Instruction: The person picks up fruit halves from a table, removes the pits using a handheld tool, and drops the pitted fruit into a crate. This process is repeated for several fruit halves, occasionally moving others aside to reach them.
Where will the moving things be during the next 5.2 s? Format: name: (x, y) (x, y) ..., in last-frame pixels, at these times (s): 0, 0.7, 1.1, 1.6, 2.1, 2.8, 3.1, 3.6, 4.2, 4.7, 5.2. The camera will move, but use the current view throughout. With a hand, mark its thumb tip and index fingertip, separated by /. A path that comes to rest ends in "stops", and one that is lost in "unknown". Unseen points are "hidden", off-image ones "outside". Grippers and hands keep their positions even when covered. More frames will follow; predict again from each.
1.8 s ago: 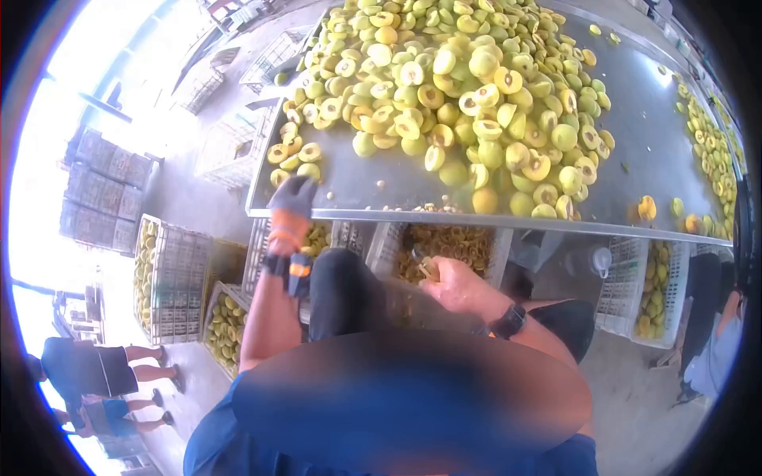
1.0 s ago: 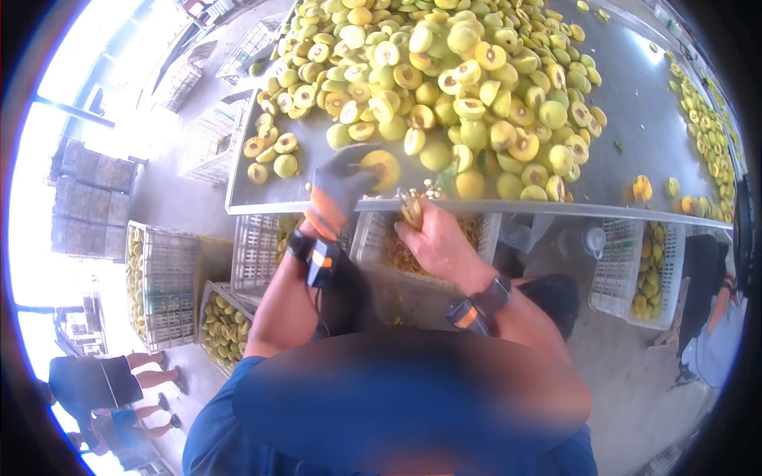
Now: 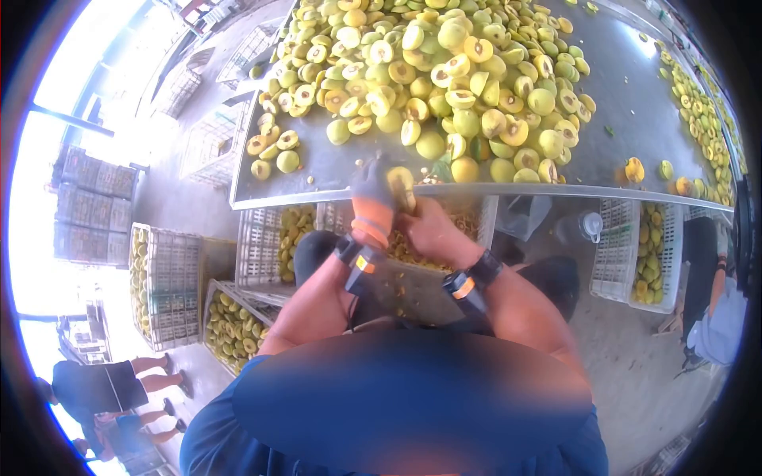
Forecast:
wooden-handled pitting tool: (407, 202) (407, 203) (404, 215) (406, 237) (402, 214) (414, 191) (409, 191) (400, 201) (400, 215) (401, 242) (408, 222)
yellow-green fruit half: (400, 181) (402, 180) (405, 191) (276, 218) hidden hidden hidden hidden hidden hidden hidden
yellow-green fruit half: (338, 131) (338, 131) (338, 131) (338, 131) (341, 126) (395, 172) (393, 171) (393, 179) (402, 192) (384, 202) (379, 198)
left hand: (395, 175)/(389, 156) (393, 171)/(399, 154) (406, 182)/(408, 163) (263, 196)/(269, 192) (348, 134)/(342, 114) (376, 162)/(398, 149) (382, 165)/(396, 150) (393, 172)/(389, 157) (407, 185)/(409, 174) (382, 189)/(389, 179) (371, 179)/(379, 174)
right hand: (397, 219)/(397, 228) (398, 214)/(405, 224) (389, 241)/(404, 250) (408, 256)/(414, 256) (397, 227)/(408, 225) (406, 201)/(406, 199) (399, 204)/(396, 211) (392, 212)/(392, 214) (386, 236)/(398, 244) (396, 262)/(406, 269) (409, 238)/(419, 227)

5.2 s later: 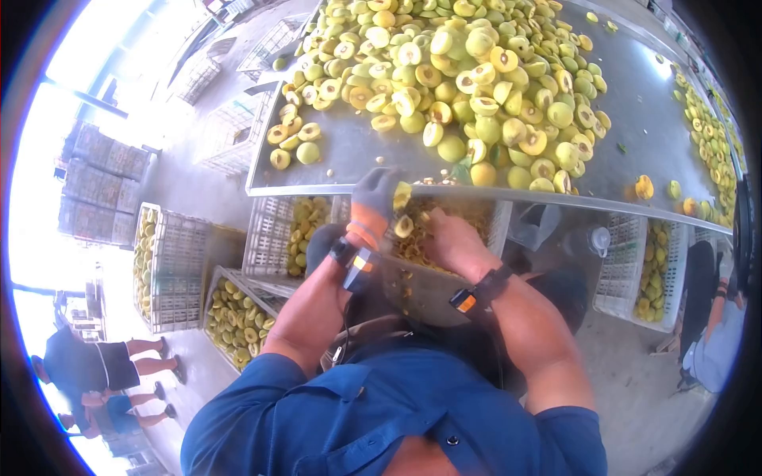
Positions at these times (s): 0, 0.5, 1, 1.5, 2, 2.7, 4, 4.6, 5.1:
wooden-handled pitting tool: (426, 220) (415, 227) (411, 212) (434, 195) (429, 207) (421, 229) (431, 202) (431, 205) (424, 220)
yellow-green fruit half: (310, 131) (310, 131) (328, 139) (422, 175) (424, 189) (389, 194) hidden hidden hidden
green fruit half: (308, 152) (308, 152) (308, 152) (308, 152) (308, 152) (308, 152) (414, 185) (427, 184) (426, 201)
left hand: (394, 175)/(402, 171) (275, 167)/(272, 167) (327, 142)/(319, 134) (422, 180)/(423, 157) (420, 191)/(427, 164) (383, 186)/(382, 168) (410, 183)/(415, 165) (419, 173)/(423, 159) (421, 189)/(425, 165)
right hand: (427, 236)/(436, 226) (418, 240)/(427, 231) (413, 227)/(423, 218) (433, 207)/(439, 201) (418, 224)/(419, 231) (418, 250)/(421, 254) (421, 217)/(419, 211) (420, 215)/(415, 221) (411, 240)/(419, 244)

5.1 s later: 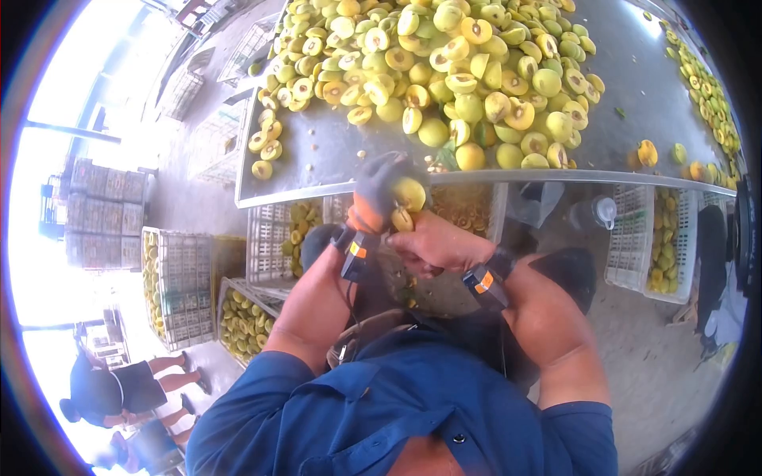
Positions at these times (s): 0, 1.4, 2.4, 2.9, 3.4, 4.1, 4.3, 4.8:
wooden-handled pitting tool: (402, 218) (391, 223) (429, 157) (434, 160) (421, 174) (409, 191) (407, 190) (407, 217)
yellow-green fruit half: hidden (308, 117) (382, 133) (405, 153) (406, 154) (408, 168) (405, 169) (413, 190)
left hand: (403, 181)/(404, 156) (310, 122)/(302, 112) (378, 136)/(370, 119) (402, 163)/(399, 136) (408, 164)/(400, 140) (391, 153)/(396, 148) (395, 155)/(397, 146) (416, 171)/(421, 169)
right hand: (391, 241)/(400, 244) (385, 239)/(397, 234) (415, 170)/(422, 168) (421, 168)/(430, 161) (412, 191)/(412, 183) (392, 207)/(395, 201) (392, 209)/(404, 217) (395, 242)/(406, 248)

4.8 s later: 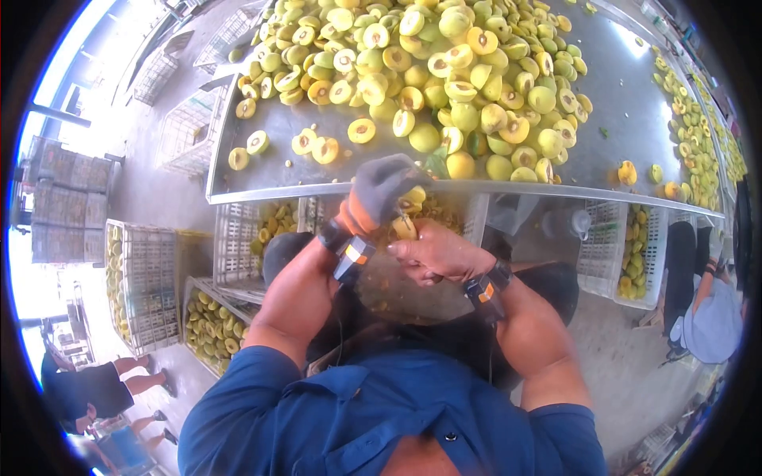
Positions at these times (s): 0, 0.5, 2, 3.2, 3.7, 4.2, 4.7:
wooden-handled pitting tool: (405, 226) (415, 237) (429, 192) (416, 245) (398, 228) (427, 182) (451, 185)
yellow fruit half: (362, 131) (362, 131) (416, 175) (276, 205) hidden hidden hidden
orange-yellow fruit half: (325, 150) (325, 150) (325, 150) (325, 150) (331, 152) (396, 177) (417, 162)
left hand: (418, 178)/(422, 177) (262, 189)/(253, 184) (411, 179)/(409, 158) (271, 180)/(273, 173) (328, 153)/(322, 130) (389, 184)/(392, 154) (411, 176)/(416, 159)
right hand: (392, 251)/(403, 257) (415, 255)/(422, 244) (430, 209)/(435, 196) (414, 261)/(420, 267) (400, 243)/(408, 237) (414, 189)/(413, 185) (438, 201)/(433, 194)

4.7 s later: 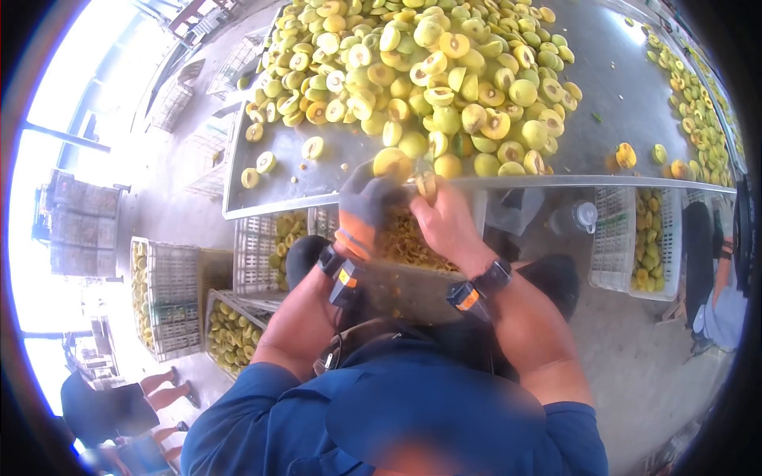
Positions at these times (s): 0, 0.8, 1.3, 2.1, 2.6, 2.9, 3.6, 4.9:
wooden-handled pitting tool: (426, 183) (400, 205) (396, 237) (382, 208) (401, 197) (400, 204) (390, 224) (381, 211)
orange-yellow fruit half: (392, 165) (389, 185) (351, 196) hidden hidden hidden hidden hidden
pale yellow fruit half: (312, 148) (312, 148) (312, 148) (327, 139) (386, 173) (390, 181) (384, 195) hidden
yellow-green fruit half: (265, 162) (265, 162) (265, 162) (265, 162) (265, 162) (265, 162) (265, 162) (307, 160)
left hand: (389, 178)/(394, 164) (386, 187)/(382, 166) (354, 192)/(353, 175) (331, 150)/(330, 137) (381, 184)/(383, 162) (383, 185)/(383, 161) (391, 193)/(393, 176) (306, 160)/(308, 149)
right hand: (414, 199)/(411, 193) (391, 224)/(387, 219) (389, 257)/(402, 264) (378, 223)/(389, 219) (394, 216)/(396, 209) (388, 217)/(385, 219) (382, 248)/(397, 255) (378, 225)/(389, 223)

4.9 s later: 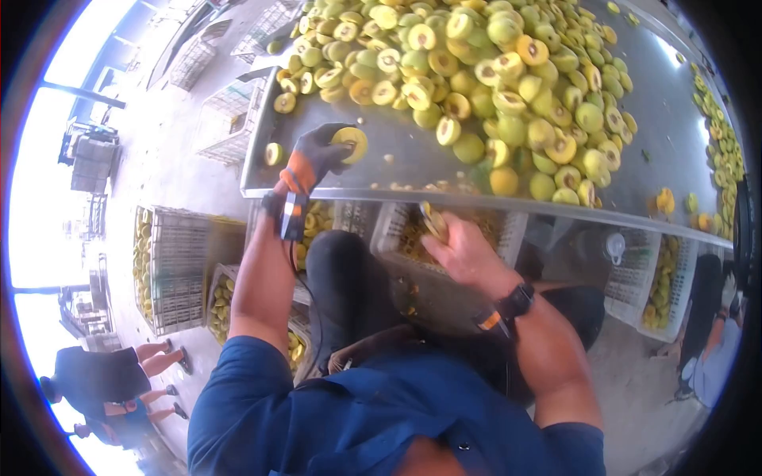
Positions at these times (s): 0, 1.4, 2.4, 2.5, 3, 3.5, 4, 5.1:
wooden-handled pitting tool: (433, 221) (461, 221) (450, 239) (450, 240) (445, 261) (433, 249) (431, 217) (467, 200)
yellow-green fruit half: (349, 145) (444, 204) (445, 211) (451, 215) (384, 185) hidden hidden hidden
yellow-green fruit half: (273, 154) (273, 154) (273, 154) (273, 154) (273, 154) (273, 154) (349, 148) (454, 180)
left hand: (351, 148)/(353, 134) (445, 207)/(438, 181) (433, 188)/(439, 178) (441, 197)/(446, 180) (382, 171)/(384, 160) (265, 170)/(260, 166) (352, 157)/(352, 133) (450, 193)/(458, 150)
right hand: (429, 239)/(438, 235) (461, 235)/(457, 225) (435, 257)/(430, 255) (436, 259)/(433, 264) (437, 284)/(449, 292) (428, 266)/(440, 262) (426, 231)/(435, 223) (459, 218)/(460, 199)

